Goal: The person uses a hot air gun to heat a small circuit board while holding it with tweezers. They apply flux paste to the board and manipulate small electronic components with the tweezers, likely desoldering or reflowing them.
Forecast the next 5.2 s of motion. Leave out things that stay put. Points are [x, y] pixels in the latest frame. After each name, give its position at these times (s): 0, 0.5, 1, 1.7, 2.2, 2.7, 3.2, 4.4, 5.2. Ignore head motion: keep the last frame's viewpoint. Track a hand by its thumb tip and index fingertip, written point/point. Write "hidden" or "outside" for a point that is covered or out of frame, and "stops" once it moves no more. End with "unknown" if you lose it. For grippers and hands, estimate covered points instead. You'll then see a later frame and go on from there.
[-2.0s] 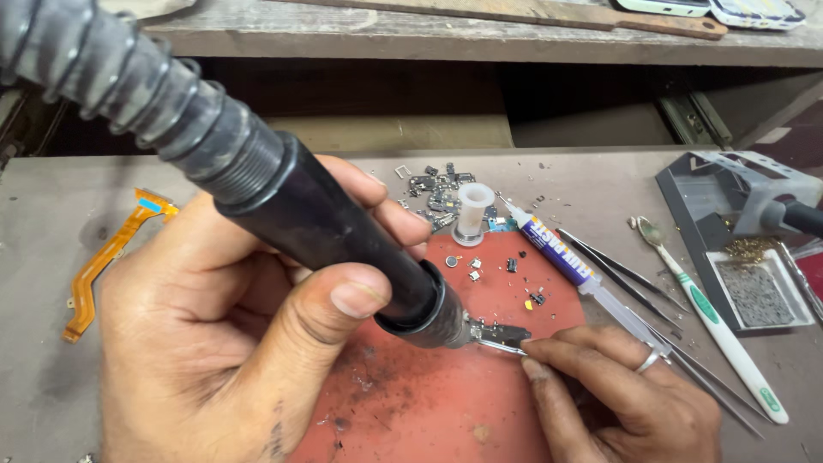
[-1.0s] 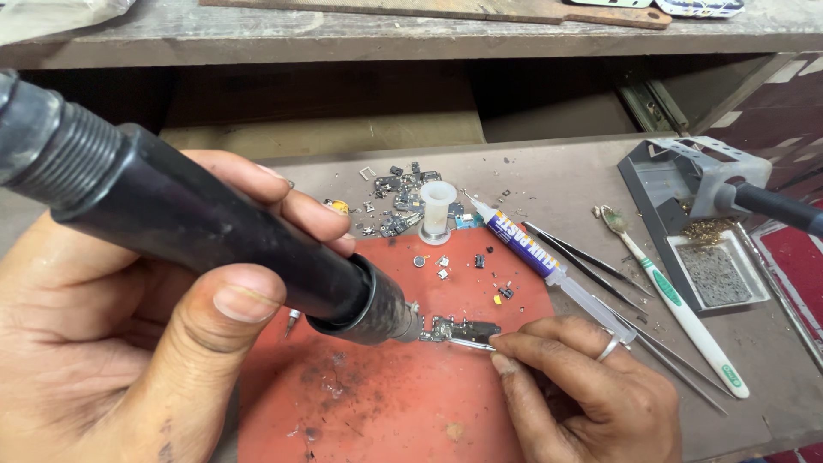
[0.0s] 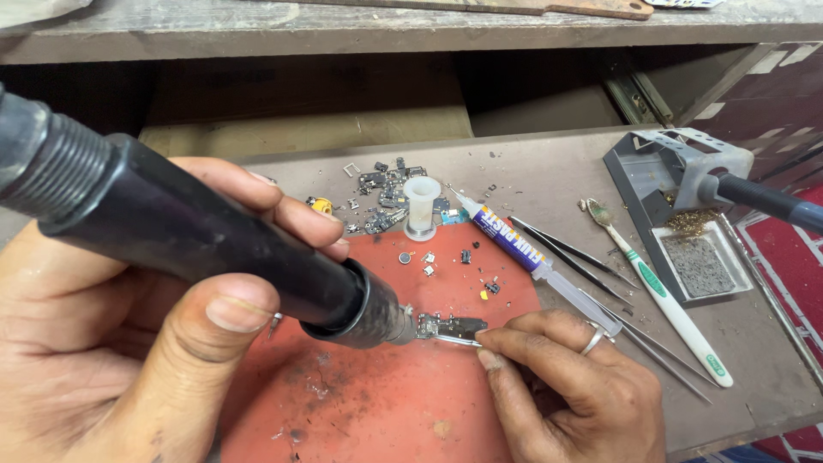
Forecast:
black hot air gun: [219, 244] [189, 233] [208, 245] [254, 257] [220, 247] [216, 246] [224, 252] [147, 227] [142, 223]
left hand: [271, 269]/[250, 193] [257, 249]/[227, 178] [263, 268]/[241, 186] [288, 276]/[264, 199] [269, 269]/[247, 190] [271, 270]/[243, 192] [265, 279]/[249, 194] [200, 240]/[196, 161] [193, 229]/[171, 167]

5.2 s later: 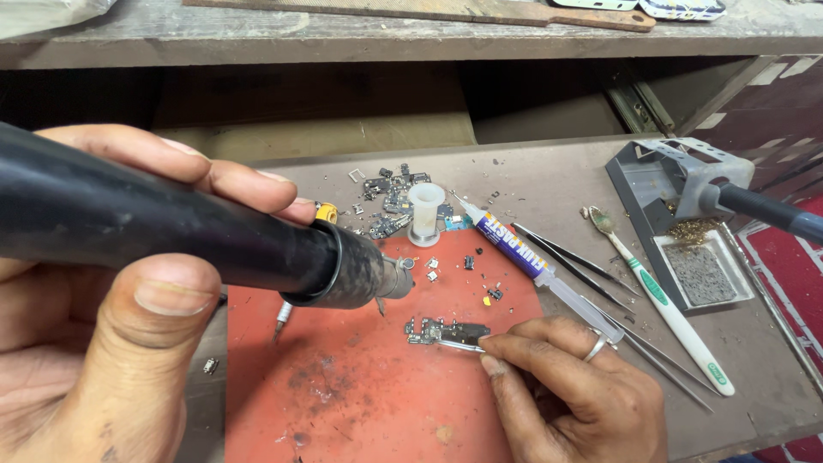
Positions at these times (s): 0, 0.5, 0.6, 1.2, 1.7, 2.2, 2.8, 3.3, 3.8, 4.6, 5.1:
black hot air gun: [154, 231] [161, 233] [149, 225] [130, 233] [156, 240] [125, 231] [151, 241] [132, 238] [119, 227] [151, 239] [166, 246]
left hand: [205, 238]/[182, 177] [229, 214]/[196, 164] [228, 220]/[193, 168] [203, 242]/[180, 189] [228, 265]/[186, 188] [216, 240]/[170, 183] [206, 263]/[171, 196] [218, 240]/[169, 185] [201, 239]/[169, 184] [204, 260]/[182, 198] [241, 275]/[202, 193]

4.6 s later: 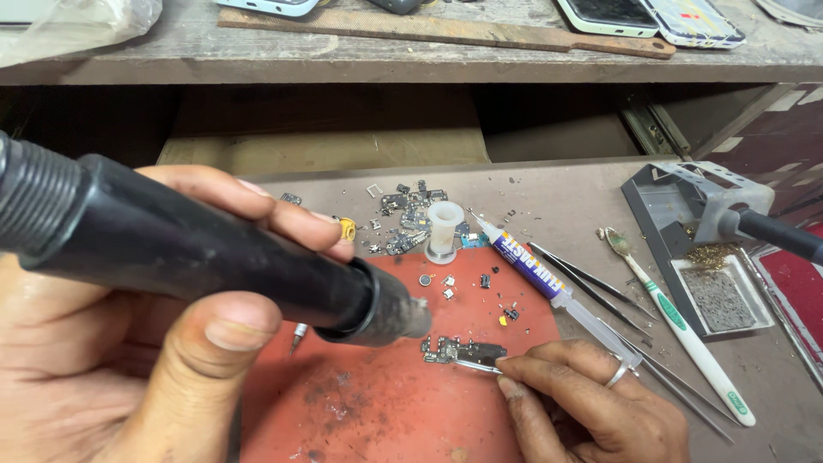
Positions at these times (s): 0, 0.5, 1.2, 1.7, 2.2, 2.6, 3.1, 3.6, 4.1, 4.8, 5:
black hot air gun: [212, 257] [219, 262] [199, 253] [204, 250] [208, 251] [202, 250] [236, 254] [224, 257] [213, 255] stops
curved silver tweezers: [494, 370] [495, 369] [492, 367] [493, 368] [492, 368] [526, 353] [595, 339] [588, 331] [583, 331] [590, 336] [609, 343]
small black connector component: [511, 314] [511, 314] [511, 314] [511, 314] [511, 314] [511, 314] [511, 314] [511, 314] [535, 311] [539, 313] [533, 334]
left hand: [263, 280]/[236, 217] [287, 292]/[250, 211] [284, 267]/[246, 194] [276, 267]/[237, 206] [272, 276]/[240, 202] [273, 270]/[241, 203] [319, 262]/[270, 197] [267, 288]/[243, 224] [271, 275]/[243, 209] [271, 262]/[241, 198] [276, 268]/[241, 193]
right hand: [516, 381]/[515, 359] [513, 379]/[514, 359] [513, 379]/[514, 356] [515, 381]/[514, 357] [513, 381]/[514, 357] [543, 363]/[551, 338] [598, 355]/[608, 323] [593, 347]/[603, 319] [588, 347]/[599, 320] [590, 346]/[583, 338] [611, 362]/[617, 341]

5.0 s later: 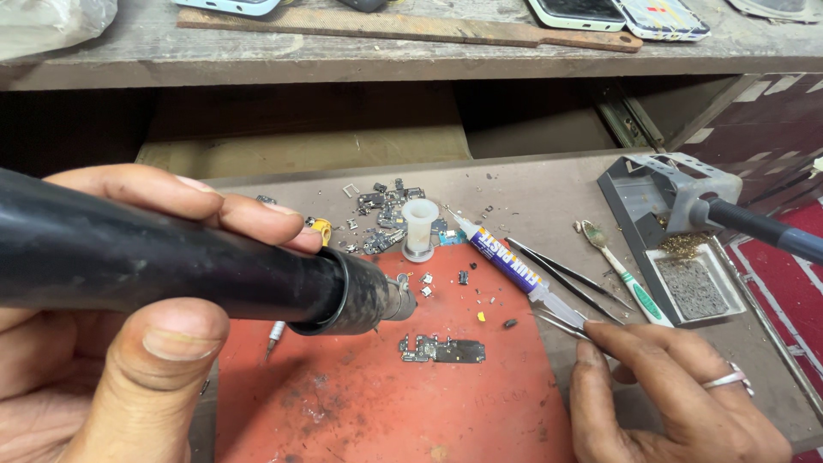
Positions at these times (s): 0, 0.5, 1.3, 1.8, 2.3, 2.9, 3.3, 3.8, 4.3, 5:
black hot air gun: [154, 262] [168, 269] [167, 268] [149, 254] [142, 252] [143, 254] [142, 252] [140, 249] [140, 252] [157, 249]
curved silver tweezers: [586, 337] [520, 324] [537, 327] stops
flux paste syringe: [534, 286] [534, 286] [554, 278] [602, 370] [547, 424] [550, 423] [551, 421] [612, 380] [562, 256] [548, 247]
left hand: [218, 275]/[192, 199] [237, 278]/[215, 211] [236, 277]/[208, 201] [190, 271]/[174, 194] [193, 264]/[172, 193] [198, 260]/[172, 188] [196, 260]/[174, 192] [191, 266]/[177, 200] [199, 258]/[177, 193] [203, 267]/[184, 200]
right hand: [588, 356]/[593, 335] [520, 338]/[529, 317] [556, 289]/[574, 273] [610, 394]/[601, 343] [545, 433]/[555, 410] [551, 426]/[559, 406] [552, 430]/[561, 408] [612, 393]/[628, 365] [565, 267]/[588, 235] [553, 344]/[543, 315]

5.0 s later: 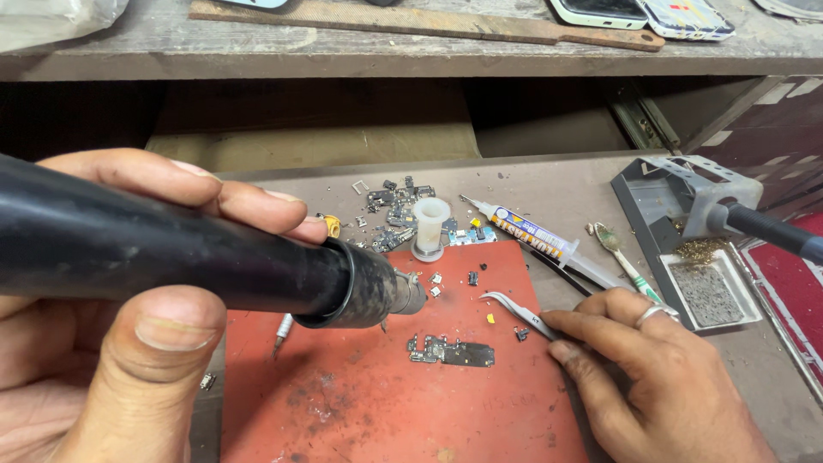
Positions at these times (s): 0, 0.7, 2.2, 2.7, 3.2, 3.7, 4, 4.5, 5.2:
curved silver tweezers: [545, 329] [588, 306] [555, 322] [567, 367] [581, 376] [603, 391] [598, 378] [608, 370] [584, 355]
right hand: [561, 349]/[552, 319] [610, 322]/[599, 284] [579, 337]/[566, 317] [586, 383]/[572, 351] [601, 399]/[594, 361] [611, 405]/[606, 375] [614, 402]/[611, 374] [621, 392]/[615, 358] [595, 377]/[595, 346]

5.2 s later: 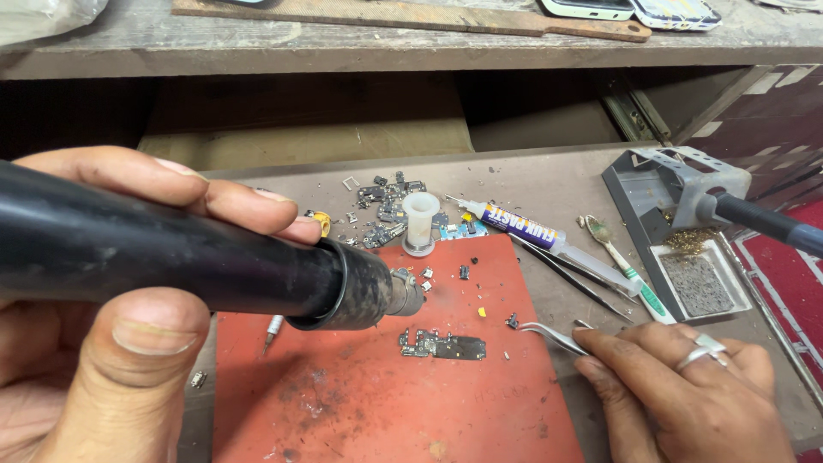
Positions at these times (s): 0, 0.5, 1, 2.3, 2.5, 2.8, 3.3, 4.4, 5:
curved silver tweezers: [579, 347] [583, 372] [556, 388] [562, 358] [559, 361] [561, 360] [559, 361] [543, 384] [560, 366]
tiny silver component: [505, 355] [505, 355] [505, 355] [499, 357] [501, 358] [499, 356] [500, 361] [495, 368] [493, 369]
left hand: [187, 263]/[175, 203] [186, 265]/[171, 198] [184, 261]/[170, 201] [179, 274]/[168, 201] [178, 264]/[167, 201] [178, 276]/[167, 204] [178, 265]/[167, 202] [172, 265]/[167, 200] [169, 270]/[164, 204]
right hand: [589, 370]/[590, 339] [593, 387]/[600, 361] [575, 413]/[579, 390] [576, 367]/[574, 346] [572, 366]/[571, 348] [570, 370]/[569, 344] [574, 367]/[569, 347] [582, 413]/[567, 380] [568, 373]/[569, 349]

